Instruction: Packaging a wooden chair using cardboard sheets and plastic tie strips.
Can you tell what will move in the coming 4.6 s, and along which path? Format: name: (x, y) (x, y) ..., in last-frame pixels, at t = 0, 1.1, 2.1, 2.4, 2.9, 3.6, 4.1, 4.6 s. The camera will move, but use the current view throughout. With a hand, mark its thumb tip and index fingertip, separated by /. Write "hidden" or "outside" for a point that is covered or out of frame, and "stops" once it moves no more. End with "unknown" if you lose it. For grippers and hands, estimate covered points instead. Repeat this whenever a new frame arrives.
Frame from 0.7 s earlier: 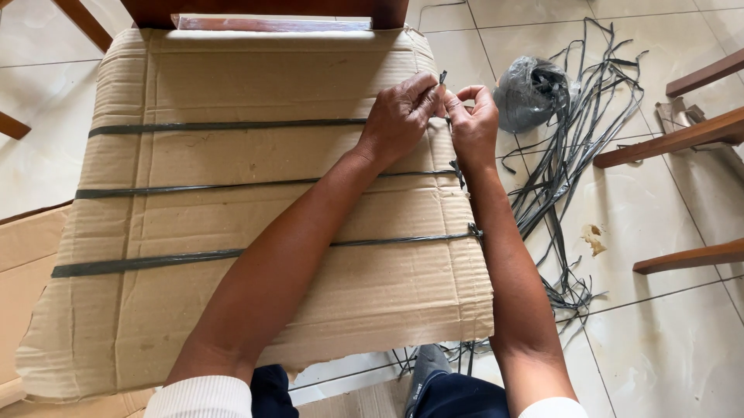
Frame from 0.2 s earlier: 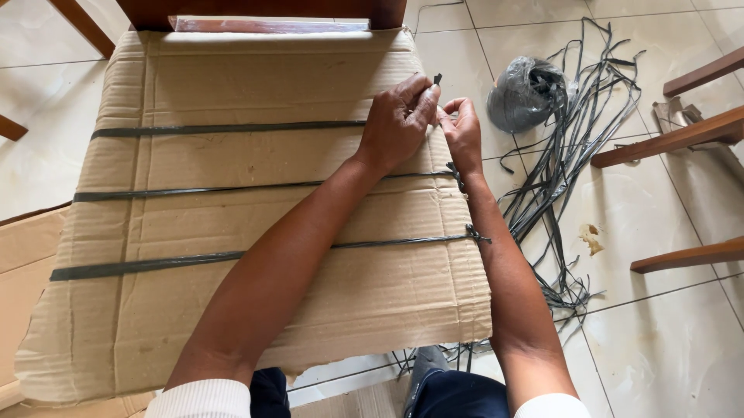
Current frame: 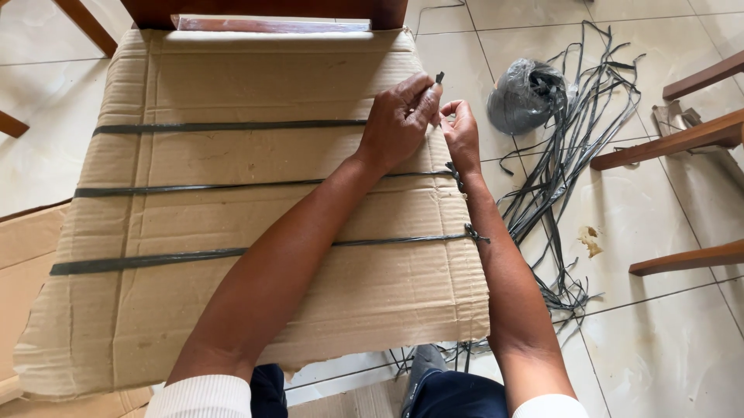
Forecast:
left hand: (436, 90)/(430, 97) (435, 107)/(429, 109) (439, 100)/(434, 96) (428, 113)/(436, 103) (430, 113)/(432, 110) (430, 106)/(428, 104) stops
right hand: (436, 112)/(442, 111) (447, 112)/(442, 134) (435, 110)/(431, 110) (441, 112)/(438, 112) (441, 111)/(442, 109) (443, 109)/(442, 105) (438, 115)/(433, 116) (447, 114)/(440, 109)

